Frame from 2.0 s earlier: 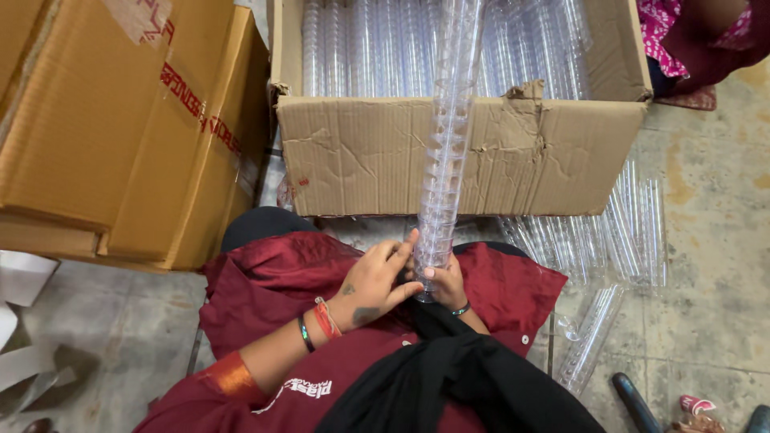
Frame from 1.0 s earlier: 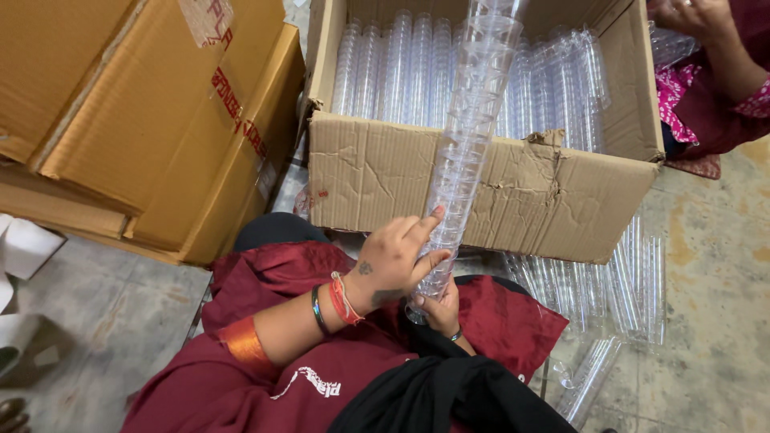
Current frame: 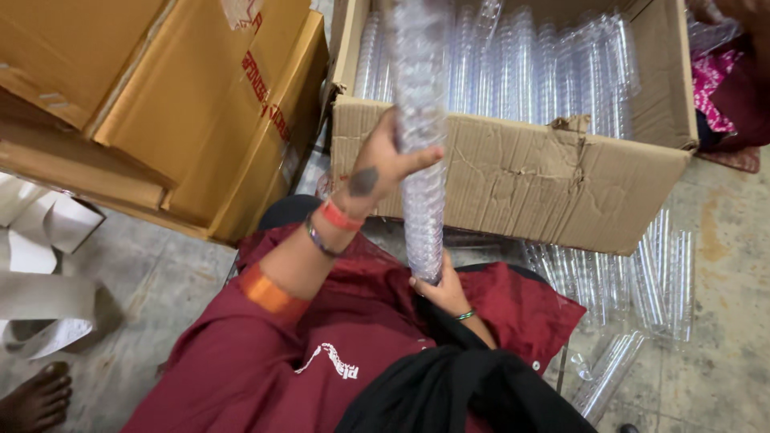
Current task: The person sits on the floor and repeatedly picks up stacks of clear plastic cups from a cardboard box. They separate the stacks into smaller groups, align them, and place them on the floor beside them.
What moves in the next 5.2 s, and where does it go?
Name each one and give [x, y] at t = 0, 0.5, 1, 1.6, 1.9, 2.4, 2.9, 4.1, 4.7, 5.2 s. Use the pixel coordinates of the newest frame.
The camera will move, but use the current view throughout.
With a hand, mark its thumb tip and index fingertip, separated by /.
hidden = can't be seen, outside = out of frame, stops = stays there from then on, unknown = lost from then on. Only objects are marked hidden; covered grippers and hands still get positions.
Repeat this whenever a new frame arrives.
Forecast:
stack of clear plastic cups: [421, 138] [327, 133] [382, 194] [328, 172] [390, 125] [467, 183] [454, 181] [429, 177] [412, 121] [526, 215]
short stack of clear cups: hidden hidden [408, 266] [676, 270] [656, 264] hidden hidden hidden hidden hidden
left hand: [437, 157]/[421, 113] [387, 206]/[357, 157] [375, 297]/[385, 238] [406, 252]/[403, 200] [439, 254]/[434, 211] [441, 278]/[429, 223] [437, 289]/[435, 246] [426, 209]/[428, 200] [395, 201]/[372, 165] [400, 301]/[390, 259]
right hand: [411, 279]/[433, 239] [376, 259]/[404, 215] [396, 307]/[417, 258] [618, 294]/[670, 309] [592, 242]/[633, 240] [436, 280]/[460, 248] [434, 292]/[453, 253] [417, 284]/[456, 224] [491, 247]/[544, 237] [613, 189]/[692, 156]

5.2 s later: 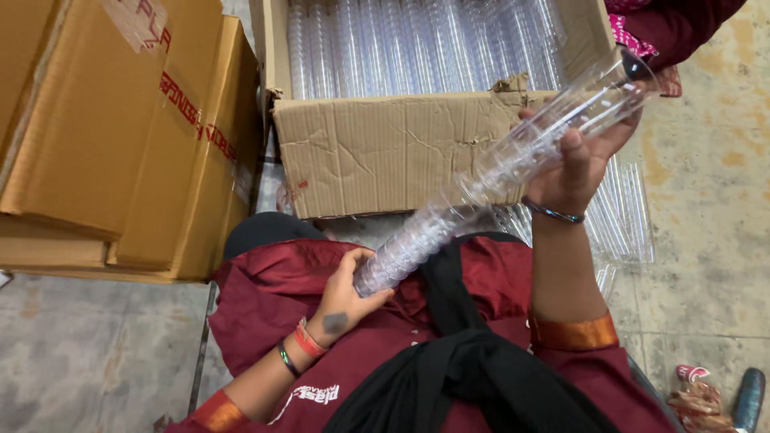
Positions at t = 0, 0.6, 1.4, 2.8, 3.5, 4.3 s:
stack of clear plastic cups: [493, 180] [378, 152] [326, 151] [392, 155] [412, 161] [410, 147]
left hand: [390, 292]/[371, 254] [412, 235]/[390, 186] [375, 216]/[346, 169] [423, 228]/[404, 191] [417, 281]/[398, 223] [418, 247]/[403, 213]
right hand: [568, 138]/[631, 92] [401, 264]/[414, 213] [565, 282]/[528, 265] [441, 275]/[457, 232] [415, 262]/[420, 236] [411, 271]/[417, 240]

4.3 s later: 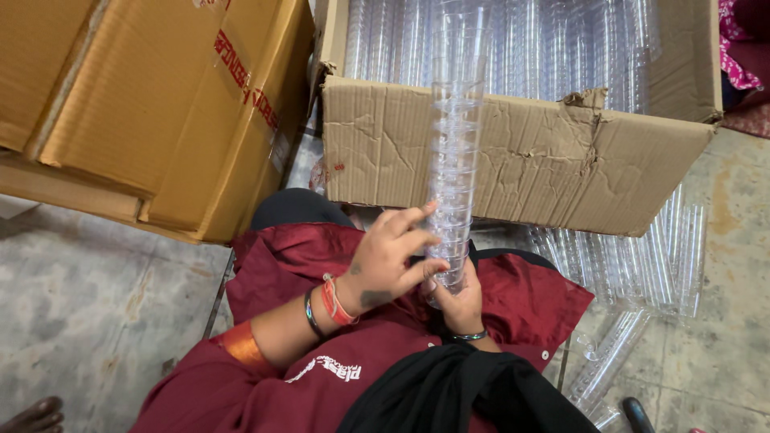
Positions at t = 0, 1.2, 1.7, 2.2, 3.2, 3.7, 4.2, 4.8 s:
stack of clear plastic cups: [455, 150] [433, 180] [373, 232] [367, 261] [437, 267] [485, 197] [468, 191] [469, 189]
short stack of clear cups: hidden hidden hidden [416, 256] [688, 257] [734, 266] stops
long stack of clear cups: hidden hidden hidden hidden hidden [577, 35] [544, 31] [545, 22]
left hand: [444, 268]/[436, 229] [414, 167]/[391, 114] [386, 235]/[370, 203] [375, 275]/[383, 220] [448, 279]/[442, 244] [534, 138]/[525, 107] [562, 124]/[555, 128] [573, 84]/[550, 82]
right hand: [430, 281]/[443, 249] [423, 285]/[446, 251] [383, 276]/[408, 218] [398, 264]/[427, 209] [649, 257]/[700, 275] [461, 209]/[487, 190] [456, 206]/[478, 187] [454, 205]/[479, 183]

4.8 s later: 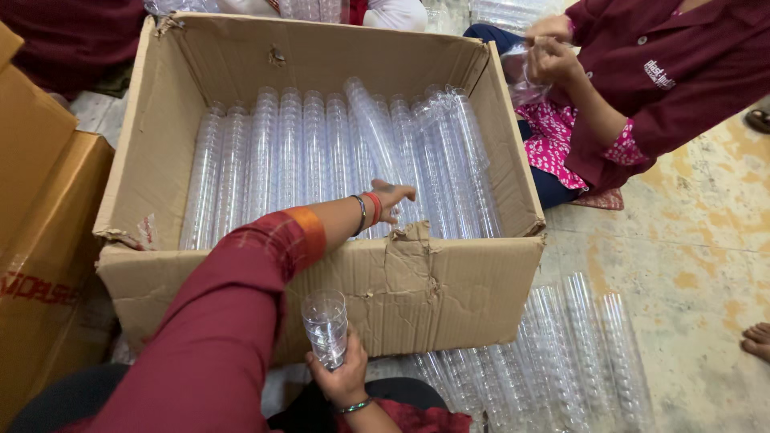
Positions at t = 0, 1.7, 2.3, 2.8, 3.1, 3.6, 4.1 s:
long stack of clear cups: [379, 144] outside [279, 319] [305, 272] [293, 277] [268, 286] [213, 323]
left hand: [422, 196]/[407, 193] outside outside outside outside/[220, 385] [220, 411]/[185, 379] [163, 360]/[106, 284]
right hand: [309, 354]/[339, 318] outside outside/[280, 397] outside/[290, 390] outside/[282, 402] outside/[257, 417] outside/[270, 406]

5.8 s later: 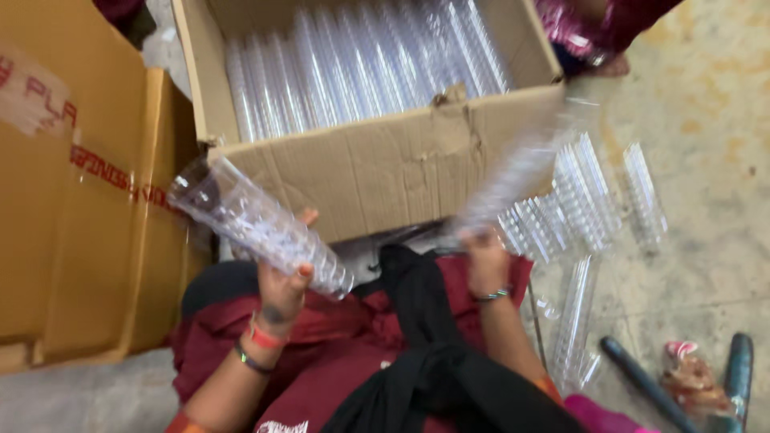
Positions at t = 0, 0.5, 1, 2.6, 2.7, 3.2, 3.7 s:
long stack of clear cups: [265, 229] [298, 207] [381, 179] [558, 213] [561, 229] [472, 268] hidden
short stack of clear cups: [517, 178] [563, 184] [572, 193] hidden hidden hidden hidden
long stack of clear cups: hidden hidden [320, 63] [338, 228] [344, 246] [326, 216] [377, 184]
left hand: [308, 266]/[293, 216] [344, 235]/[315, 214] [337, 78]/[317, 62] [228, 311]/[217, 275] [221, 313]/[215, 279] [166, 163]/[178, 153] [306, 160]/[286, 129]
right hand: [469, 236]/[467, 223] [526, 194]/[557, 177] [372, 222]/[392, 197] [562, 248]/[606, 215] [578, 264]/[607, 226] [503, 309]/[502, 261] [396, 305]/[385, 267]

